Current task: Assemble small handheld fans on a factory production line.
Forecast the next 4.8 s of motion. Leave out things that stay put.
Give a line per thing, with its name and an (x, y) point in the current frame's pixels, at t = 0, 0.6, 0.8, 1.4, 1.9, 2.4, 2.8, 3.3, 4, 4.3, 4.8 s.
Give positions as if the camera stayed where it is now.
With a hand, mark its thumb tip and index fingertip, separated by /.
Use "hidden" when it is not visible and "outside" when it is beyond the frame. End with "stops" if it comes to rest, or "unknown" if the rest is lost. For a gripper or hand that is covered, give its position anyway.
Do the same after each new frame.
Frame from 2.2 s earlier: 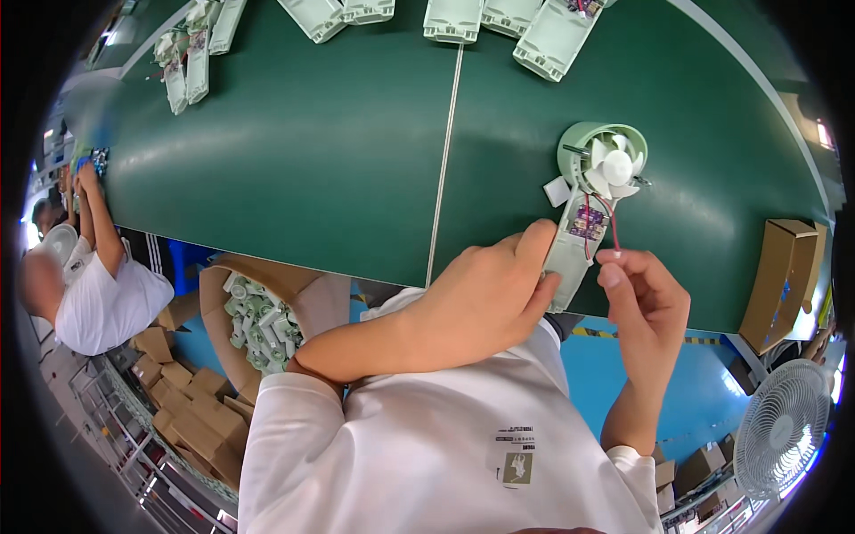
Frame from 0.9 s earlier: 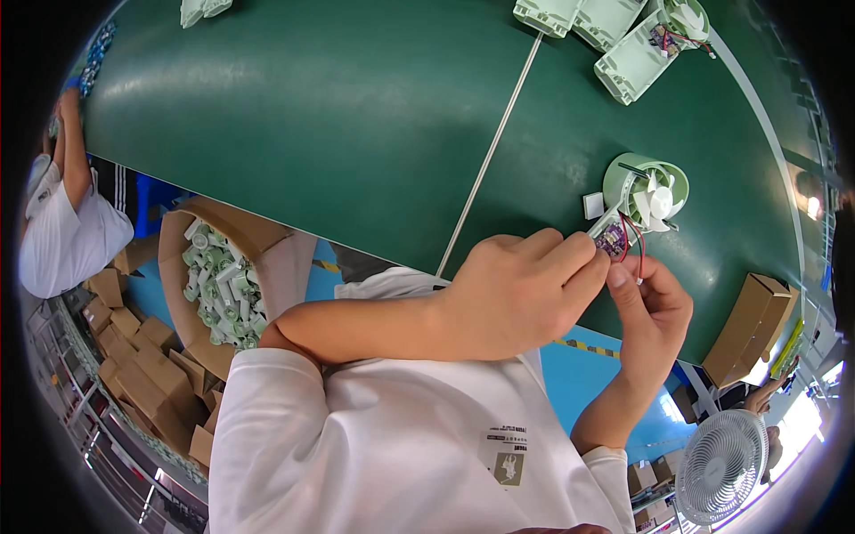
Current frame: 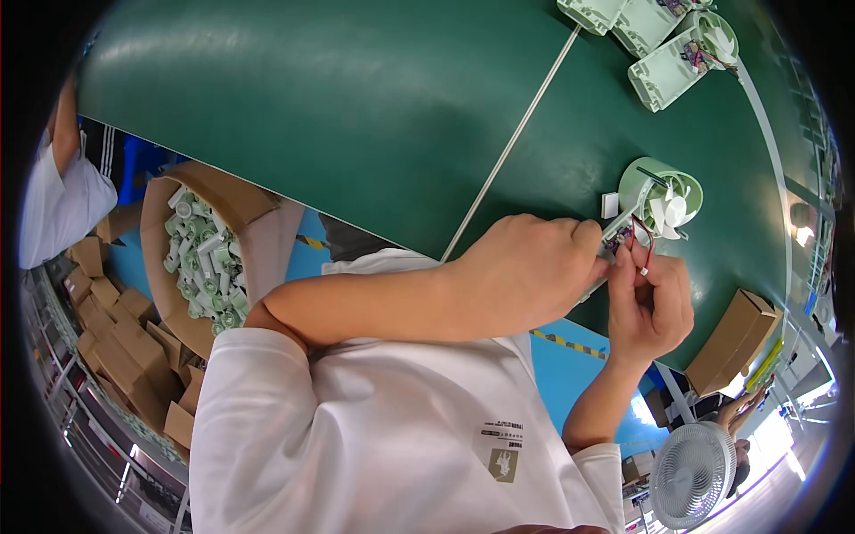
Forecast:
pale green handheld fan assembly: (631, 232) (630, 230) (630, 229) (620, 233) (627, 229) (625, 226) (620, 235) (600, 190) (633, 219) stops
blue cylindrical battery: hidden hidden hidden hidden hidden hidden hidden hidden hidden (739, 341) (651, 327)
left hand: (595, 276)/(566, 258) (610, 309)/(617, 258) (621, 291)/(625, 259) (605, 264)/(585, 221) (605, 264)/(567, 247) (601, 260)/(569, 239) (611, 269)/(576, 254) (543, 224)/(539, 202) (546, 196)/(550, 179) (549, 223)/(557, 204) (609, 310)/(629, 291)
right hand: (623, 246)/(634, 252) (670, 267)/(644, 258) (650, 263)/(631, 256) (635, 255)/(635, 251) (636, 253)/(637, 246) (631, 250)/(634, 249) (626, 251)/(609, 248) (655, 236)/(649, 208) (738, 333)/(730, 337) (760, 343)/(753, 326) (633, 314)/(627, 321)

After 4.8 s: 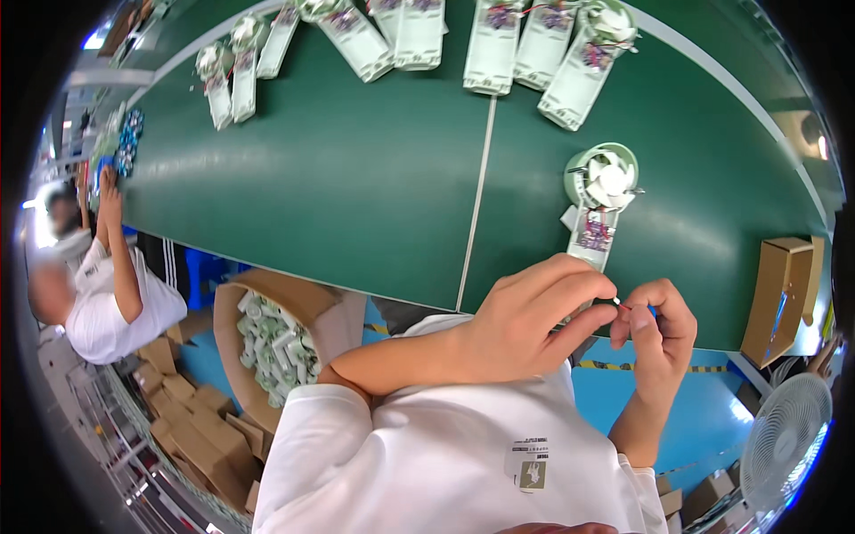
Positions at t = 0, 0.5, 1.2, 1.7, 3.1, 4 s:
pale green handheld fan assembly: (596, 227) (596, 227) (600, 229) (599, 229) (597, 234) (619, 244)
blue cylindrical battery: (649, 314) (623, 289) (643, 272) (648, 266) (578, 281) (600, 285)
left hand: (603, 312)/(608, 288) (594, 298)/(592, 285) (588, 276)/(575, 218) (588, 280)/(578, 218) (580, 325)/(578, 253) (622, 233)/(602, 241)
right hand: (632, 308)/(629, 316) (610, 290)/(610, 289) (621, 255)/(627, 248) (618, 257)/(626, 249) (583, 282)/(602, 264) (606, 278)/(625, 241)

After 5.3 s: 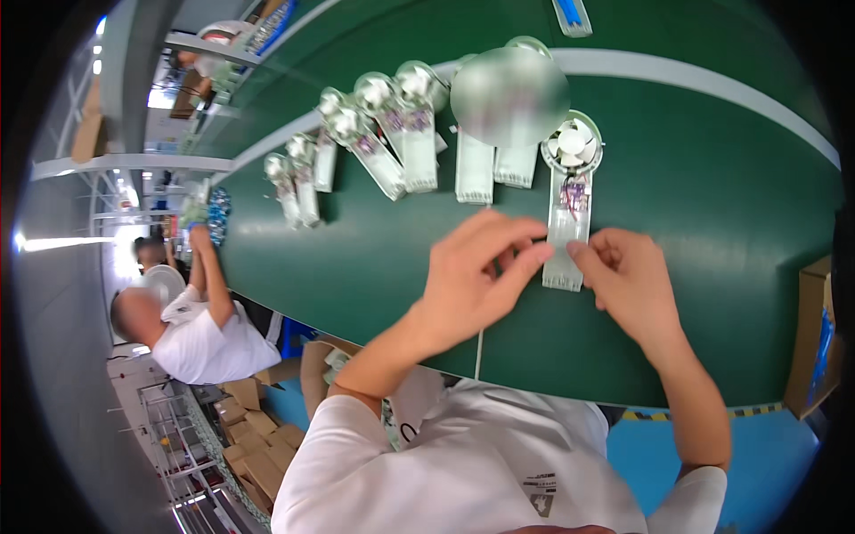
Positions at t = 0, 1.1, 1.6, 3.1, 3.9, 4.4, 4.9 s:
pale green handheld fan assembly: (572, 196) (590, 308) (593, 309) (587, 300) (579, 306) (582, 302) (609, 313)
left hand: (543, 255)/(538, 232) (588, 353)/(585, 341) (595, 345)/(580, 303) (596, 333)/(594, 316) (577, 338)/(568, 335) (582, 341)/(568, 327) (595, 355)/(586, 305)
right hand: (572, 250)/(587, 271) (612, 336)/(615, 322) (616, 316)/(620, 307) (630, 315)/(620, 324) (605, 327)/(598, 326) (607, 332)/(606, 324) (632, 321)/(636, 313)

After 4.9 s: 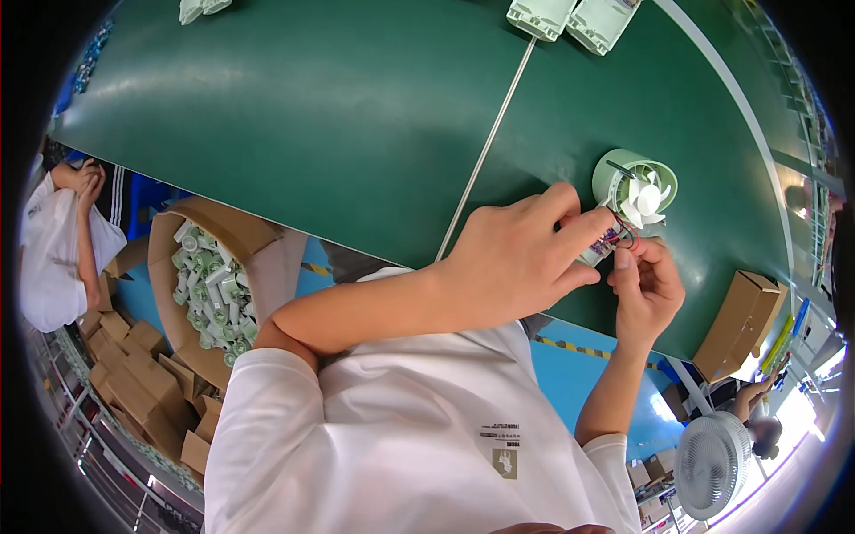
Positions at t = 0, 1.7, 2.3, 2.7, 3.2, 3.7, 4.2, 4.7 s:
pale green handheld fan assembly: (611, 235) (562, 198) (605, 208) (605, 208) (605, 208) (605, 208) (599, 208) (606, 212)
blue cylindrical battery: hidden hidden hidden hidden hidden (635, 312) (646, 281) (639, 276)
left hand: (583, 276)/(603, 219) (539, 240)/(551, 184) (571, 262)/(607, 218) (603, 317)/(639, 277) (575, 342)/(607, 320) (581, 296)/(588, 286) (572, 291)/(580, 276) (567, 291)/(575, 270)
right hand: (614, 249)/(620, 243) (729, 271)/(723, 262) (754, 309)/(757, 320) (696, 321)/(658, 340) (594, 359)/(589, 376) (584, 307)/(601, 283) (615, 257)/(622, 250) (617, 244)/(621, 240)

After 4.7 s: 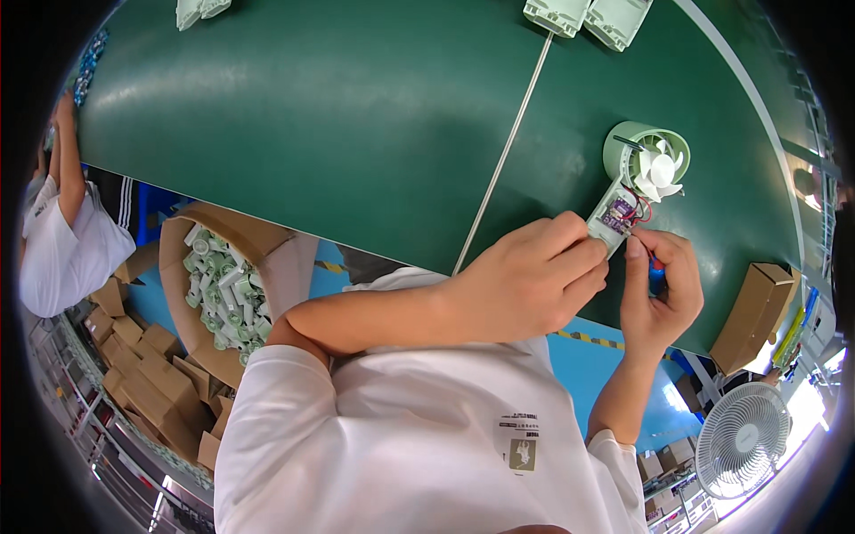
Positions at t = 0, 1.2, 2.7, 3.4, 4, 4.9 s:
pale green handheld fan assembly: (624, 207) (617, 204) (631, 208) (630, 209) (650, 216) hidden
blue cylindrical battery: (656, 271) (655, 260) (614, 264) (616, 264) (620, 262) outside
left hand: (585, 286)/(594, 265) (575, 293)/(596, 265) (561, 300)/(601, 205) (544, 258)/(563, 182) (631, 201)/(593, 217) unknown
right hand: (634, 238)/(638, 234) (617, 249)/(626, 229) (589, 255)/(612, 237) (561, 241)/(615, 205) (582, 237)/(615, 204) (647, 264)/(647, 267)

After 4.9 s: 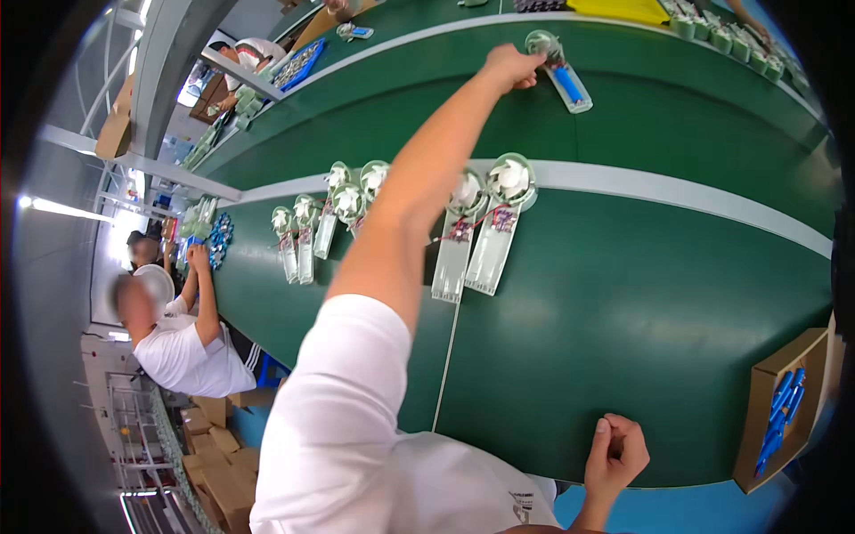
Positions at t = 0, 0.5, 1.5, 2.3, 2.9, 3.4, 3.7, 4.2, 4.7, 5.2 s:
pale green handheld fan assembly: (557, 68) (533, 79) hidden hidden hidden hidden hidden hidden hidden hidden
pale green handheld fan assembly: (501, 220) (529, 288) (524, 392) (525, 393) (522, 396) (516, 396) (527, 388) (522, 393) stops
blue cylindrical battery: (568, 85) (544, 95) hidden hidden hidden hidden hidden hidden hidden hidden
left hand: (546, 59)/(534, 72) (588, 271)/(572, 228) (520, 417)/(516, 390) (518, 415)/(528, 390) (519, 418)/(523, 385) (524, 410)/(513, 385) (531, 416)/(523, 388) (531, 413)/(524, 389) (535, 414)/(529, 390) (532, 436)/(519, 406)
right hand: (604, 421)/(605, 424) (604, 412)/(603, 414) (537, 415)/(540, 412) (545, 413)/(544, 402) (548, 417)/(546, 402) (554, 410)/(555, 399) (562, 399)/(564, 389) (562, 397)/(563, 390) (555, 386)/(573, 401) (581, 411)/(578, 411)

